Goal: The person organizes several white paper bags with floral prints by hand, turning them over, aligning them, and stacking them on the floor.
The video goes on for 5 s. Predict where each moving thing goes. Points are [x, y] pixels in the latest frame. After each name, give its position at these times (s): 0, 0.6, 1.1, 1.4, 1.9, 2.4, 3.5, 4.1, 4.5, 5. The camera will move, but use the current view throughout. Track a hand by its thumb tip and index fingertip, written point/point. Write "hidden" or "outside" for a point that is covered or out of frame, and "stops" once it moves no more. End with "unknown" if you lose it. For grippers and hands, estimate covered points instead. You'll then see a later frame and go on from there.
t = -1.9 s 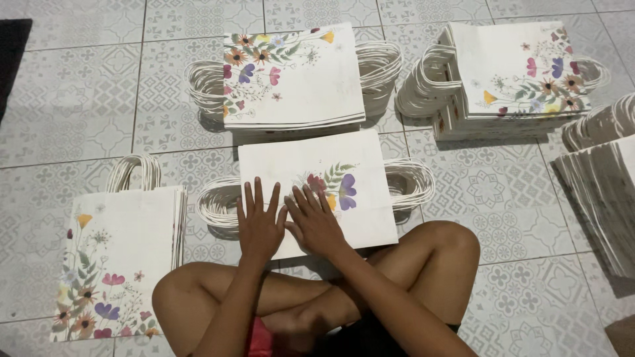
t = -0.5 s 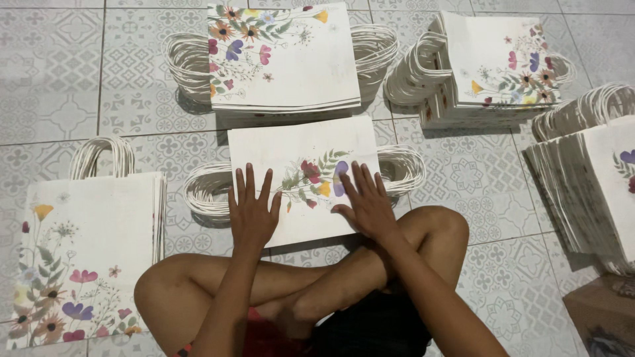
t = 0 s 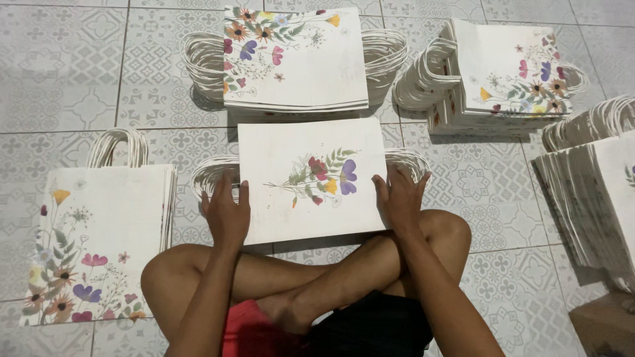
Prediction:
white floral paper bag: [97, 243] [97, 243] [97, 243] [97, 243] [86, 249] [83, 255] [67, 200] [288, 188] [291, 190] [296, 190]
left hand: [247, 183]/[229, 170] [256, 186]/[241, 181] [143, 239]/[136, 227] [65, 330]/[52, 328] [70, 325]/[78, 318] [77, 316]/[66, 320] outside [179, 228]/[172, 203] [195, 219]/[177, 190] [202, 215]/[182, 187]
right hand: [373, 176]/[386, 164] [371, 174]/[379, 174] [345, 155]/[343, 153] [189, 159]/[191, 155] [140, 192]/[141, 173] [137, 185]/[145, 168] [248, 174]/[242, 165] [390, 218]/[391, 193] [397, 211]/[396, 194] [391, 203]/[391, 192]

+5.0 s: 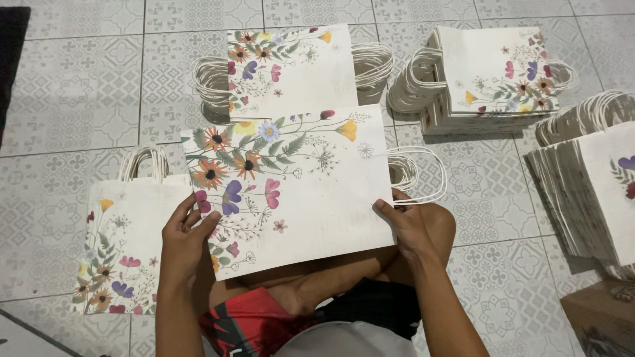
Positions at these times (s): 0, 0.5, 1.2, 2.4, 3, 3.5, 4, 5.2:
white floral paper bag: [293, 190] [293, 196] [295, 206] [316, 274] [291, 189] [300, 210] [297, 209] [296, 185]
left hand: [215, 215]/[198, 192] [217, 227]/[199, 199] [223, 233]/[207, 212] [203, 262]/[204, 280] [213, 243]/[196, 235] [225, 239]/[211, 217] [226, 238]/[212, 220] [226, 214]/[214, 199]
right hand: [373, 200]/[375, 190] [373, 209]/[375, 195] [365, 213]/[369, 203] [409, 217]/[413, 208] [395, 216]/[405, 215] [384, 219]/[391, 225] [383, 222]/[389, 225] [379, 209]/[384, 207]

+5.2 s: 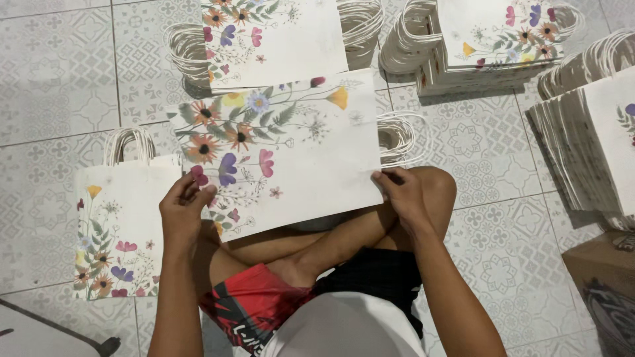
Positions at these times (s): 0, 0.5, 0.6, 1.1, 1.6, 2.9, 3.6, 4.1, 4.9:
white floral paper bag: [284, 153] [288, 158] [289, 157] [304, 149] [307, 146] [300, 146] stops
left hand: [212, 187]/[198, 172] [225, 169]/[213, 158] [227, 169]/[213, 158] [244, 166]/[233, 157] [269, 159]/[244, 146] [279, 160]/[263, 142] [280, 164]/[265, 145] [256, 169]/[252, 157] [120, 291]/[114, 293]
right hand: [372, 173]/[378, 171] [370, 148]/[374, 156] [377, 138]/[382, 141] [361, 141]/[374, 129] [361, 139]/[374, 128] [321, 135]/[328, 105] [354, 143]/[359, 120] [372, 143]/[366, 110] [166, 184]/[154, 166]

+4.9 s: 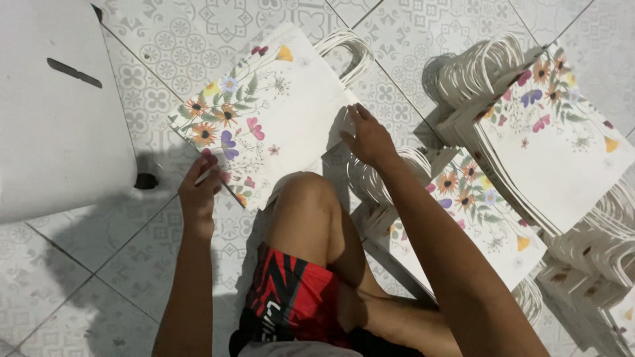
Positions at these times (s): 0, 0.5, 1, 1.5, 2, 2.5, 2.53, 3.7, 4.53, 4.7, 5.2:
white floral paper bag: [263, 117] [245, 123] [341, 125] [500, 249] [488, 272] [483, 274] [483, 275] outside outside [503, 283] [480, 275]
left hand: [217, 169]/[205, 158] [215, 162]/[194, 152] [272, 191]/[250, 162] [440, 248]/[442, 223] [428, 257]/[429, 240] [426, 262]/[429, 240] [427, 263]/[430, 241] [496, 330]/[481, 332] [444, 295]/[444, 279] [430, 268]/[431, 242] [424, 251]/[415, 220]
right hand: [343, 134]/[350, 108] [335, 120]/[344, 115] [464, 198]/[488, 185] [536, 340]/[539, 330] outside/[525, 351] outside/[520, 352] outside/[520, 352] outside outside outside outside

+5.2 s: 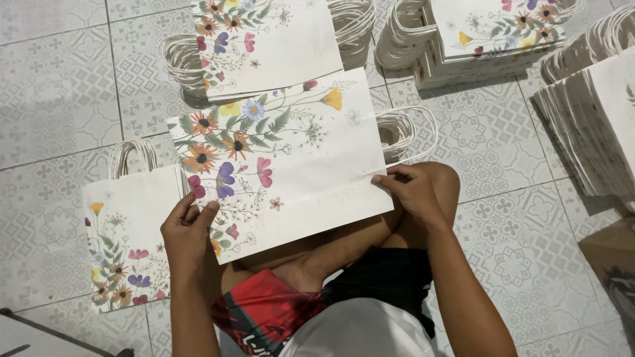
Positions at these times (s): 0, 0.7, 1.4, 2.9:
white floral paper bag: [285, 164] [292, 156] [306, 155] [298, 152]
left hand: [215, 204]/[198, 194] [229, 180]/[212, 171] [255, 164]/[238, 161] [286, 154]/[276, 135]
right hand: [369, 180]/[377, 175] [358, 157]/[366, 154] [353, 138]/[371, 121] [301, 144]/[304, 120]

